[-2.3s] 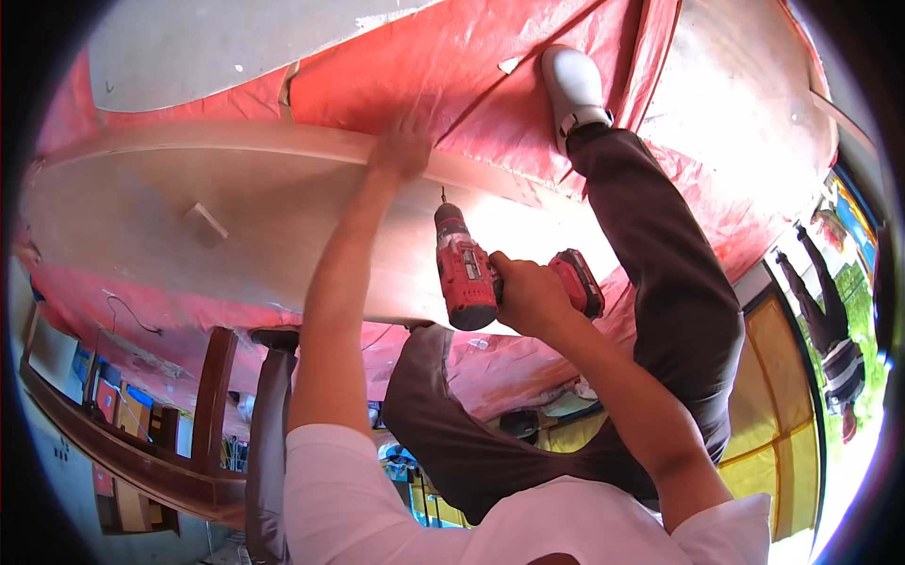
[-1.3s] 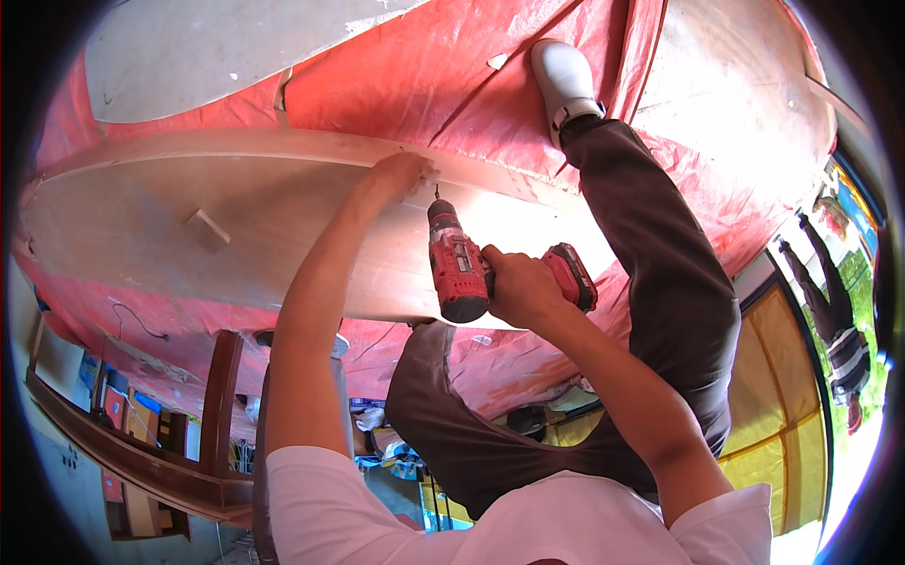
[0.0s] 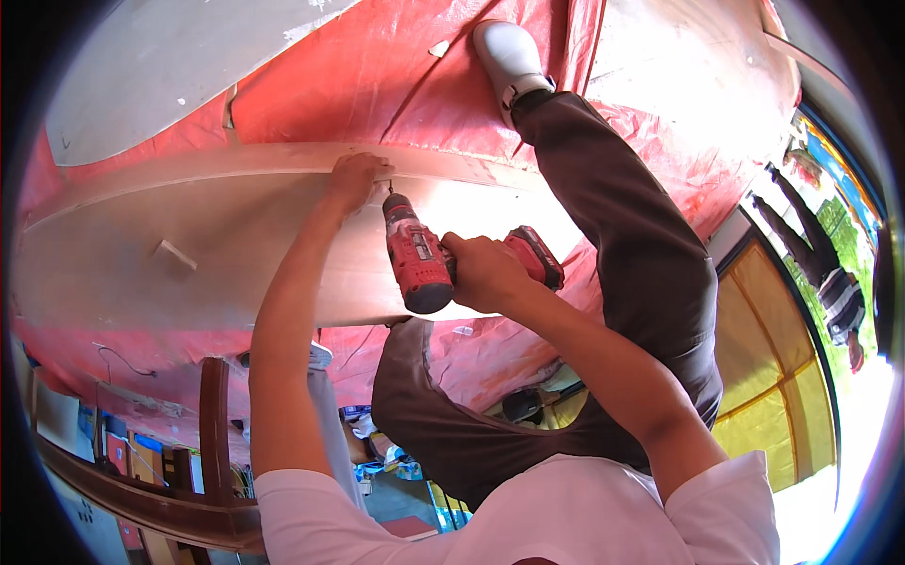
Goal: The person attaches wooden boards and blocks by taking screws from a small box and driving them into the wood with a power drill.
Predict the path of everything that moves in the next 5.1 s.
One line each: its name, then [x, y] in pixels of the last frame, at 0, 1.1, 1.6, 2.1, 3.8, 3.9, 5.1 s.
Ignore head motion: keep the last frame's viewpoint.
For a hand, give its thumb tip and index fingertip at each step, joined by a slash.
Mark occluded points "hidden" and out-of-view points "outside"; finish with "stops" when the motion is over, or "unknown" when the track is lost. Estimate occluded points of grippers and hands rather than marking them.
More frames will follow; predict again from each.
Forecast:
red cordless drill: [417, 258] [416, 270] [415, 267] [405, 270] [440, 291] [440, 291] [430, 264]
left hand: [378, 187]/[391, 168] [447, 185]/[452, 181] [442, 183]/[446, 180] [384, 170]/[390, 167] [394, 197]/[405, 201] [394, 198]/[405, 202] [397, 183]/[410, 188]
right hand: [451, 275]/[449, 254] [457, 285]/[453, 260] [457, 283]/[451, 258] [440, 283]/[438, 264] [475, 294]/[468, 271] [476, 294]/[468, 272] [461, 276]/[458, 258]

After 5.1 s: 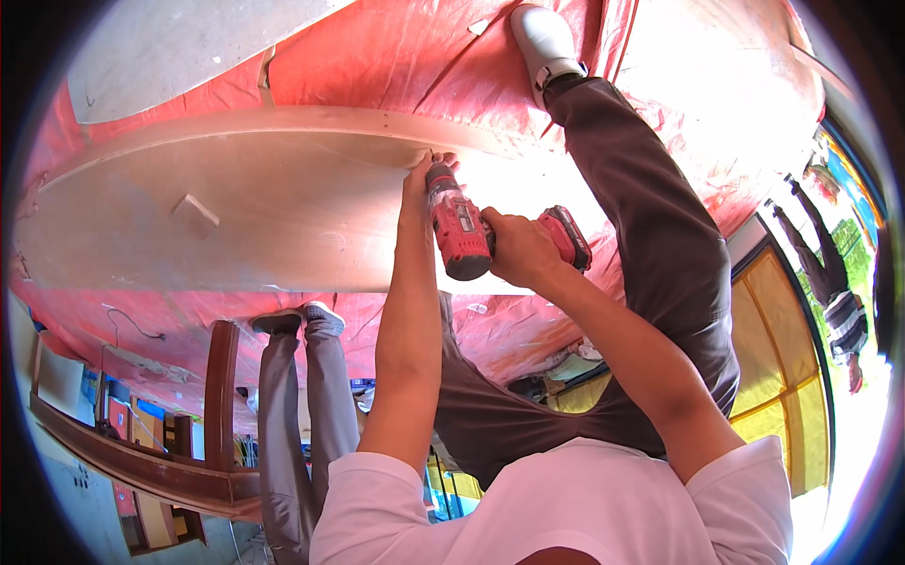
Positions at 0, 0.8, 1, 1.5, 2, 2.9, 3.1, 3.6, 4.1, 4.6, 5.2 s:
red cordless drill: [458, 229] [457, 223] [455, 222] [454, 221] [466, 219] [459, 216] [457, 212] [461, 210] [482, 251] [446, 222] [426, 243]
small cardboard screw box: hidden hidden hidden hidden [514, 272] [514, 272] [514, 272] [514, 272] [502, 265] [353, 233] [287, 216]
left hand: [429, 151]/[440, 157] [410, 152]/[420, 137] [407, 150]/[427, 141] [415, 153]/[416, 154] [452, 179]/[451, 177] [444, 177]/[450, 179] [444, 175]/[450, 176] [432, 183]/[452, 181] [508, 248]/[491, 234] [342, 231]/[312, 222] [306, 207]/[281, 200]
right hand: [487, 242]/[485, 225] [481, 240]/[487, 225] [478, 239]/[486, 225] [479, 241]/[486, 223] [484, 248]/[486, 215] [477, 238]/[482, 206] [476, 238]/[477, 199] [488, 231]/[487, 203] [514, 281]/[506, 253] [481, 254]/[468, 222] [461, 266]/[450, 236]

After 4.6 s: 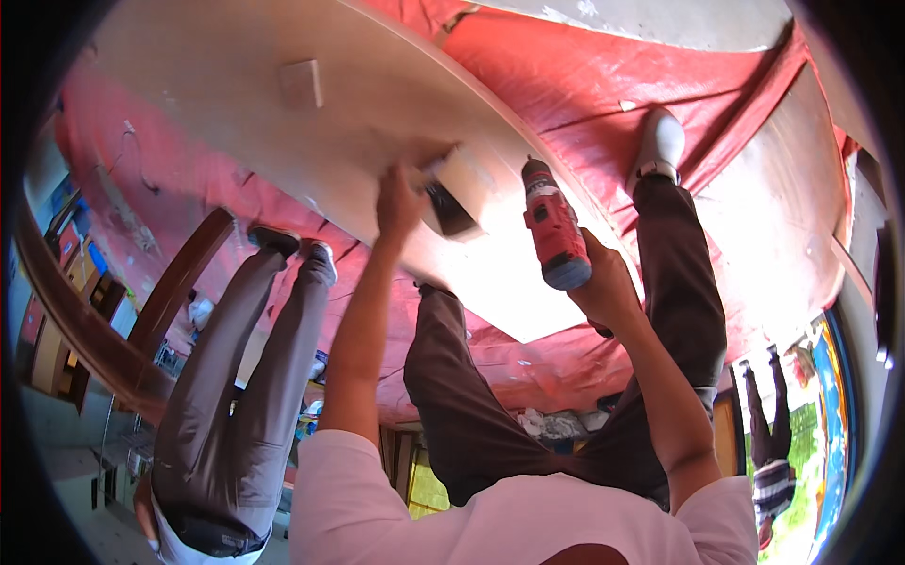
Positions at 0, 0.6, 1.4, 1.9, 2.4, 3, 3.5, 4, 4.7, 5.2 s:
red cordless drill: [553, 229] [525, 237] [498, 250] [498, 296] [491, 279] [456, 416] [321, 358] [255, 72] [376, 156] [386, 158]
small cardboard screw box: [452, 194] [396, 142] [385, 164] [379, 151] stops
left hand: [421, 190]/[403, 164] [400, 150]/[384, 128] [381, 154]/[374, 144] [364, 159]/[361, 153] [341, 177]/[347, 176] [300, 255]/[325, 242] [243, 213]/[259, 200] [262, 52]/[290, 57] [366, 77]/[376, 78] [376, 74]/[388, 75]
right hand: [569, 268]/[569, 239] [545, 270]/[546, 243] [525, 284]/[528, 257] [529, 316]/[529, 294] [525, 304]/[519, 279] [467, 452]/[458, 419] [364, 427]/[361, 359] [262, 138]/[309, 75] [389, 178]/[400, 145] [402, 186]/[413, 150]

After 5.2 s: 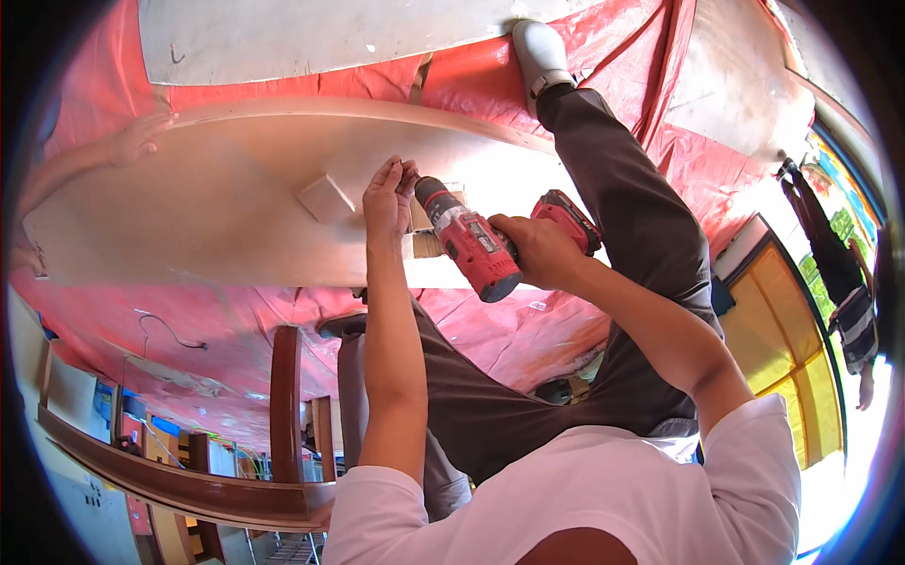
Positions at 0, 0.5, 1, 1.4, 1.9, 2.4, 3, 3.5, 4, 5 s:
red cordless drill: [472, 244] [480, 239] [482, 226] [489, 221] [480, 217] stops
small black screw: [404, 168] [434, 157] [453, 149] [457, 148] [455, 140] stops
left hand: [391, 164]/[399, 159] [426, 153]/[437, 153] [448, 151]/[458, 154] [454, 150]/[464, 153] [447, 148]/[462, 150] [445, 147]/[462, 149] [446, 146]/[461, 149] [439, 150]/[449, 153] [431, 138]/[435, 137] [435, 81]/[433, 80]
right hand: [498, 260]/[488, 228] [522, 247]/[512, 223] [528, 230]/[519, 211] [530, 227]/[522, 207] [522, 222]/[514, 203] stops

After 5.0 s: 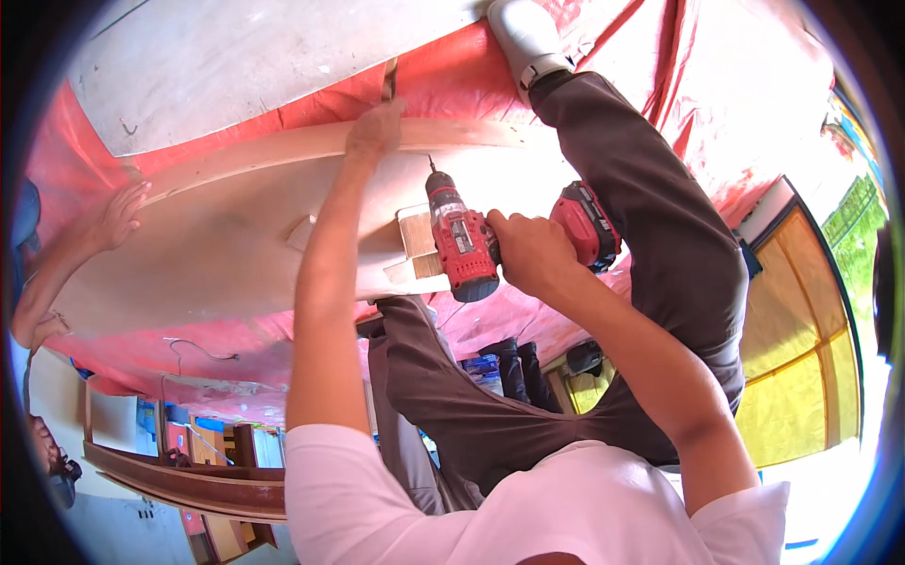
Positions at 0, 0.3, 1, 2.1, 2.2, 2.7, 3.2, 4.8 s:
small wooden block: [300, 233] [300, 233] [300, 233] [300, 233] [300, 233] [300, 233] [300, 233] [353, 212]
left hand: [401, 88]/[399, 85] [395, 65]/[398, 61] [429, 145]/[416, 137] [439, 104]/[436, 99] [429, 99]/[425, 98] [360, 127]/[361, 143] [456, 262]/[458, 248] [374, 216]/[358, 183]

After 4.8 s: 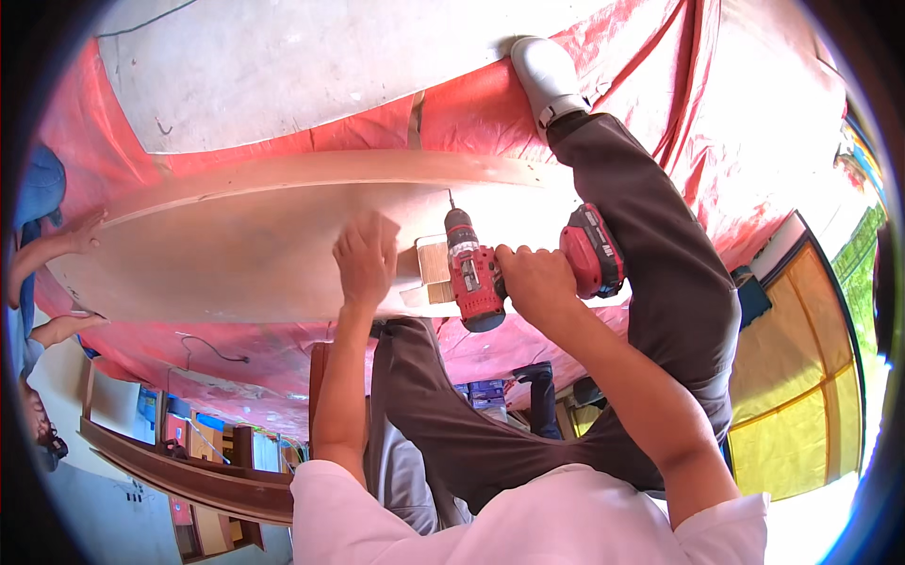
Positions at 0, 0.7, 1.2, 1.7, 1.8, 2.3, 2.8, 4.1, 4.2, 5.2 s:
red cordless drill: [472, 277] [470, 278] [475, 280] [475, 280] [474, 280] [473, 279] [476, 277] [481, 277] [481, 276] [492, 265]
left hand: [396, 240]/[383, 207] [426, 189]/[448, 174] [460, 79]/[456, 68] [438, 121]/[439, 108] [432, 135]/[426, 125] [436, 188]/[447, 178] [411, 180]/[412, 171] [289, 105]/[286, 122] [264, 133]/[262, 146] [202, 127]/[180, 127]
right hand: [515, 276]/[510, 263] [509, 269]/[509, 263] [516, 273]/[513, 266] [515, 272]/[513, 264] [514, 270]/[512, 262] [513, 270]/[512, 263] [518, 274]/[512, 260] [527, 278]/[516, 260] [525, 278]/[515, 261] [533, 274]/[525, 255]

